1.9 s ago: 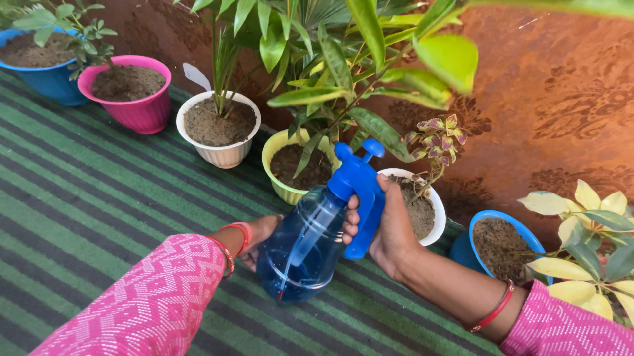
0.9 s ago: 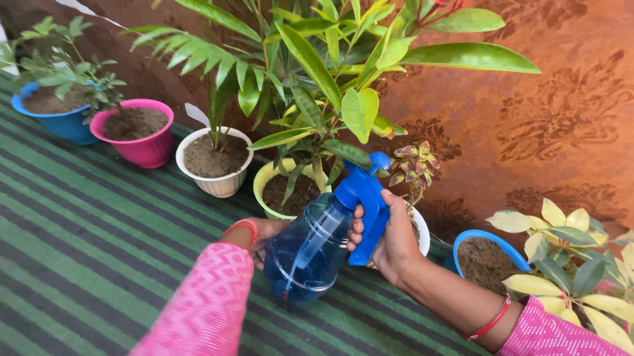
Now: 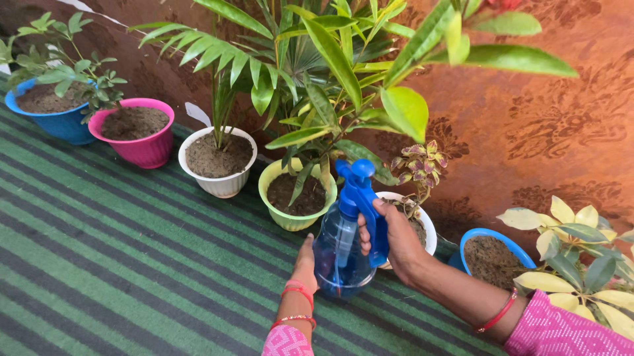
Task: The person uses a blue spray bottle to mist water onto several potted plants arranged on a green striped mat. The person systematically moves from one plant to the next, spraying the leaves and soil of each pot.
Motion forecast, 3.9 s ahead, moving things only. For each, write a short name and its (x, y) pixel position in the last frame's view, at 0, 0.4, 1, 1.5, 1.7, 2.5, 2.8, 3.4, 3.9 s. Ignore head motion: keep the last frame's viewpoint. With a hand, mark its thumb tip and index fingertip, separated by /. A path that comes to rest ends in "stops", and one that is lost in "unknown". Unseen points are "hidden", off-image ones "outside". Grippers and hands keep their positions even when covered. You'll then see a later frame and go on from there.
blue pump spray bottle: (346, 235) (354, 231) (351, 234) (351, 239) (351, 241) (353, 240) (354, 242) (349, 247) (365, 246)
left hand: (309, 236)/(317, 250) (306, 235)/(319, 237) (305, 240)/(313, 240) (304, 249)/(311, 248) (308, 254)/(317, 256) (311, 255)/(322, 255) (313, 259)/(322, 259) (311, 260)/(320, 260) (362, 220)/(350, 205)
right hand: (378, 200)/(362, 222) (398, 193)/(378, 219) (400, 200)/(376, 225) (396, 202)/(373, 228) (387, 205)/(368, 229) (385, 209)/(367, 231) (387, 203)/(370, 230) (373, 211)/(360, 233) (383, 199)/(369, 219)

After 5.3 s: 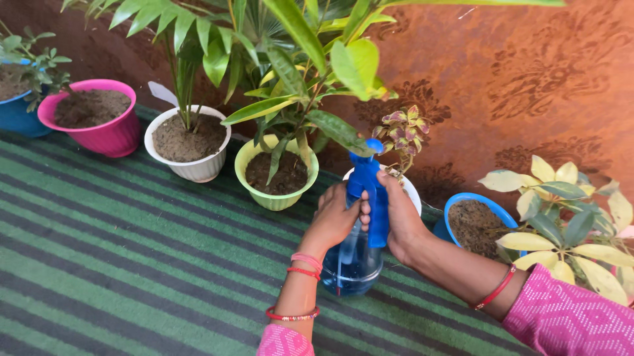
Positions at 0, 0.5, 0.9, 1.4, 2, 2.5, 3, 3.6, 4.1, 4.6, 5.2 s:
blue pump spray bottle: (358, 227) (358, 274) (367, 268) (432, 281) (446, 241) (447, 206) (470, 156) (464, 124) (478, 137) (489, 136) (491, 133)
left hand: (360, 201)/(352, 183) (361, 245)/(359, 238) (381, 242)/(380, 217) (465, 257)/(435, 222) (462, 208)/(443, 201) (476, 159)/(453, 148) (500, 108)/(456, 64) (484, 74)/(465, 37) (508, 85)/(472, 34) (516, 85)/(479, 41) (538, 68)/(500, 21)
right hand: (383, 174)/(366, 196) (378, 216)/(364, 241) (396, 217)/(383, 241) (499, 234)/(477, 259) (484, 177)/(474, 208) (515, 118)/(490, 162) (571, 29)/(523, 102) outside/(486, 38) (582, 3)/(526, 87) outside/(529, 85) outside/(552, 73)

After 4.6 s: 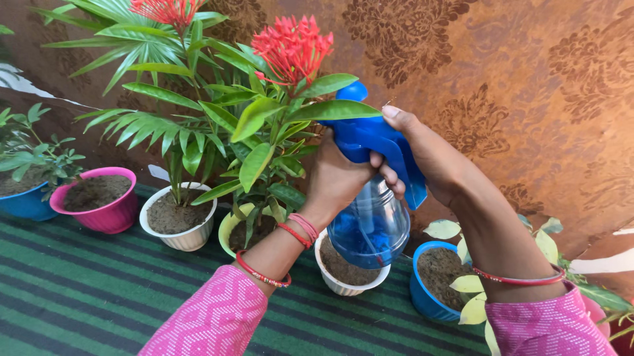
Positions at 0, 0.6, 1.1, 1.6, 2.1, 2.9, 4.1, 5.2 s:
blue pump spray bottle: (369, 192) (363, 191) (360, 193) (361, 189) (366, 188) (370, 200) (374, 206) (371, 212)
left hand: (382, 159)/(357, 135) (382, 151)/(361, 125) (381, 151)/(368, 130) (382, 151)/(362, 123) (386, 151)/(370, 122) (386, 158)/(365, 135) (386, 167)/(371, 149) (386, 171)/(365, 152)
right hand: (391, 107)/(380, 161) (397, 102)/(381, 155) (400, 99)/(382, 150) (402, 98)/(384, 153) (401, 100)/(386, 147) (397, 108)/(384, 163) (391, 129)/(384, 169) (389, 135)/(386, 177)

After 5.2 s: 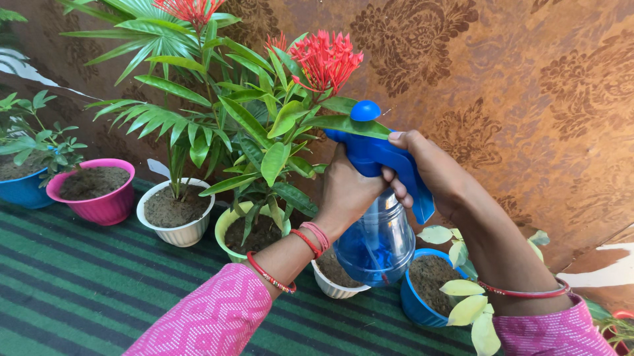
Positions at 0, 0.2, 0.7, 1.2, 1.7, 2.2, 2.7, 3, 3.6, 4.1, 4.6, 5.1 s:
blue pump spray bottle: (374, 209) (377, 213) (377, 210) (373, 210) (338, 238) (323, 242) (322, 245) (322, 244) (319, 245) (322, 237) stops
left hand: (390, 169)/(370, 150) (392, 173)/(379, 162) (392, 172)/(373, 152) (387, 173)/(369, 154) (362, 199)/(348, 181) (349, 210)/(332, 179) (349, 216)/(329, 186) (350, 217)/(328, 188) (348, 220)/(326, 188) (346, 210)/(328, 181) (346, 213)/(326, 181) (347, 215)/(327, 182)
right hand: (396, 134)/(391, 175) (391, 140)/(389, 179) (399, 125)/(389, 171) (396, 123)/(385, 176) (377, 153)/(365, 194) (375, 168)/(356, 204) (384, 171)/(358, 211) (395, 172)/(358, 213) (377, 178)/(353, 215) (374, 175)/(351, 211) (366, 182)/(348, 215) (363, 182)/(348, 215)

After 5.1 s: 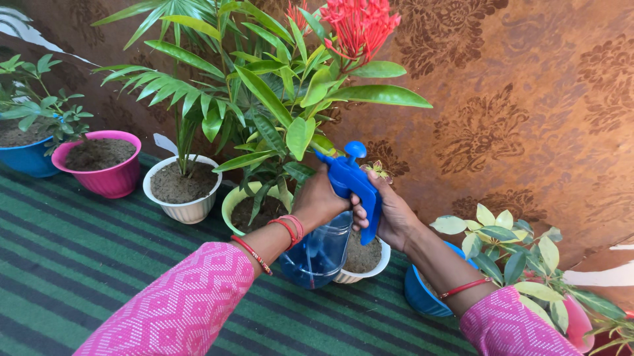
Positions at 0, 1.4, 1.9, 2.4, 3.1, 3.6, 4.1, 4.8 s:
blue pump spray bottle: (328, 225) (327, 234) (323, 235) (322, 238) (324, 242) (326, 250) (331, 259) (321, 254)
left hand: (357, 202)/(338, 167) (353, 208)/(330, 177) (354, 213)/(336, 180) (350, 215)/(328, 181) (351, 217)/(332, 184) (353, 217)/(342, 198) (355, 224)/(342, 209) (344, 229)/(324, 201)
right hand: (376, 169)/(358, 202) (382, 168)/(356, 203) (386, 172)/(356, 209) (375, 175)/(355, 208) (373, 177)/(355, 210) (370, 178)/(357, 212) (373, 180)/(358, 219) (368, 184)/(350, 225)

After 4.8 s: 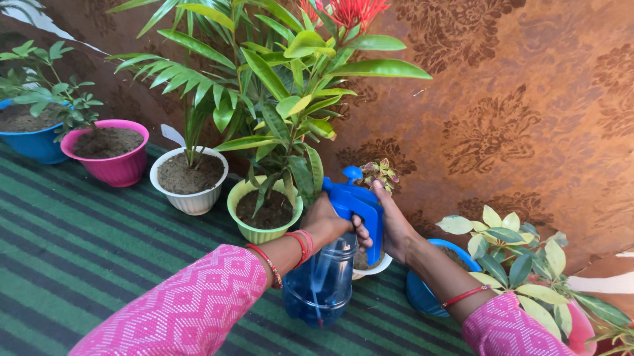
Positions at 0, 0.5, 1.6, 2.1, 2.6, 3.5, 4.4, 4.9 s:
blue pump spray bottle: (329, 251) (327, 261) (369, 272) (381, 257) (384, 244) (374, 257) (381, 255) (390, 263)
left hand: (353, 228)/(333, 199) (348, 229)/(337, 212) (392, 251)/(395, 239) (405, 242)/(406, 221) (415, 225)/(409, 211) (401, 236)/(405, 230) (404, 234)/(405, 225) (403, 241)/(405, 227)
right hand: (380, 183)/(360, 224) (362, 193)/(353, 226) (413, 208)/(390, 241) (433, 212)/(412, 236) (453, 198)/(424, 215) (424, 214)/(405, 231) (430, 204)/(409, 229) (426, 209)/(408, 236)

